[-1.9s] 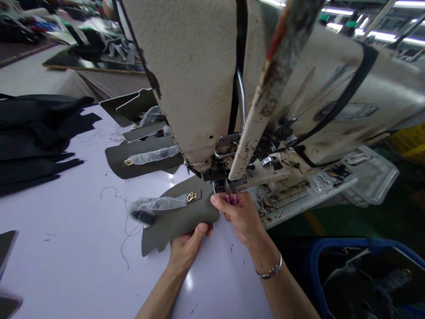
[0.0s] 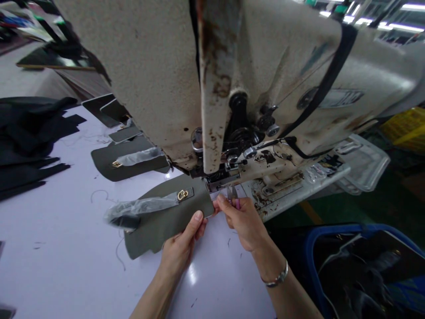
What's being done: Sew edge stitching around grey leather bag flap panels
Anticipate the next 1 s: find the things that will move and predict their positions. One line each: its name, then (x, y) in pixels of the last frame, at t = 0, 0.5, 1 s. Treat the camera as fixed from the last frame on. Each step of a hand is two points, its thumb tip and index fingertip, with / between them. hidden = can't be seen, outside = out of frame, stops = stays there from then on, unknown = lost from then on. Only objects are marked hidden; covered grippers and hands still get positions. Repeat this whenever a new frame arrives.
grey leather flap panel with wrapped handle: (167, 216) (170, 216) (171, 208)
pink thread snips: (233, 198) (227, 208) (230, 210)
left hand: (204, 214)/(201, 216) (203, 213)/(205, 225) (163, 221)/(167, 201)
right hand: (215, 196)/(211, 213) (209, 208)/(209, 223) (205, 209)/(209, 226)

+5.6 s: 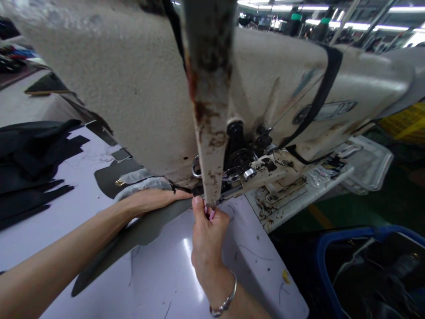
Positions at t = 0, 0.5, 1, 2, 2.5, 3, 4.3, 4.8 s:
grey leather flap panel with wrapped handle: (143, 230) (145, 242) (184, 250) (217, 245) (210, 261) (215, 256) (215, 251) (213, 235)
pink thread snips: (210, 211) (212, 211) (219, 210) (228, 200) (230, 202) (225, 215) (244, 206) (239, 198)
right hand: (197, 197)/(196, 219) (200, 198)/(194, 217) (202, 199)/(203, 217) (203, 213)/(212, 215) (205, 213)/(209, 220) (209, 215)/(215, 219) (215, 219)/(219, 222) (211, 203)/(216, 208)

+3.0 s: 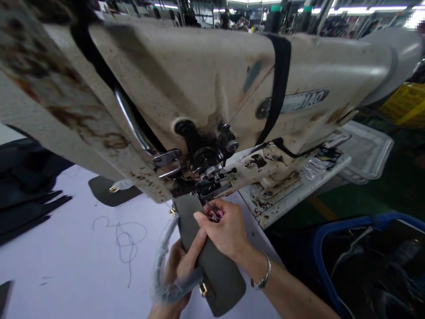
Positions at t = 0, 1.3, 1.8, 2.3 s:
grey leather flap panel with wrapped handle: (206, 255) (204, 250) (202, 234) (199, 231)
pink thread snips: (214, 214) (231, 204) (227, 197) (222, 193)
left hand: (210, 229)/(207, 227) (193, 210)/(195, 205) unknown
right hand: (198, 215)/(205, 219) (202, 219)/(208, 221) (199, 204)/(205, 208) (201, 196)/(205, 202)

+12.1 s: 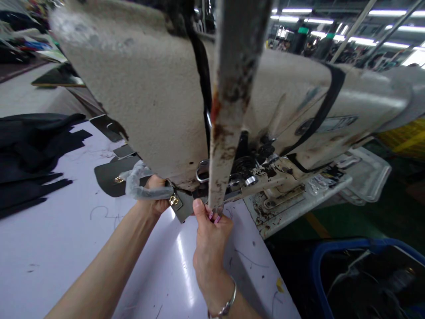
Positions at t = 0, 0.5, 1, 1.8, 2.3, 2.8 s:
grey leather flap panel with wrapped handle: (171, 195) (168, 190) (156, 185) (155, 237) (160, 244) (131, 249)
pink thread snips: (214, 215) (209, 215) (209, 214) (229, 207) (229, 205) (231, 203)
right hand: (197, 201)/(194, 216) (194, 204)/(195, 223) (196, 202)/(197, 223) (206, 208)/(210, 219) (208, 206)/(207, 213) (207, 207)/(209, 213)

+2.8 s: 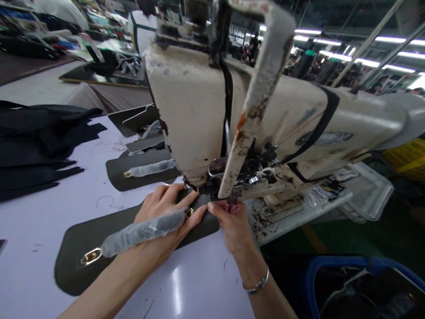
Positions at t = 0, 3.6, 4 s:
grey leather flap panel with wrapped handle: (136, 237) (210, 252) (212, 251)

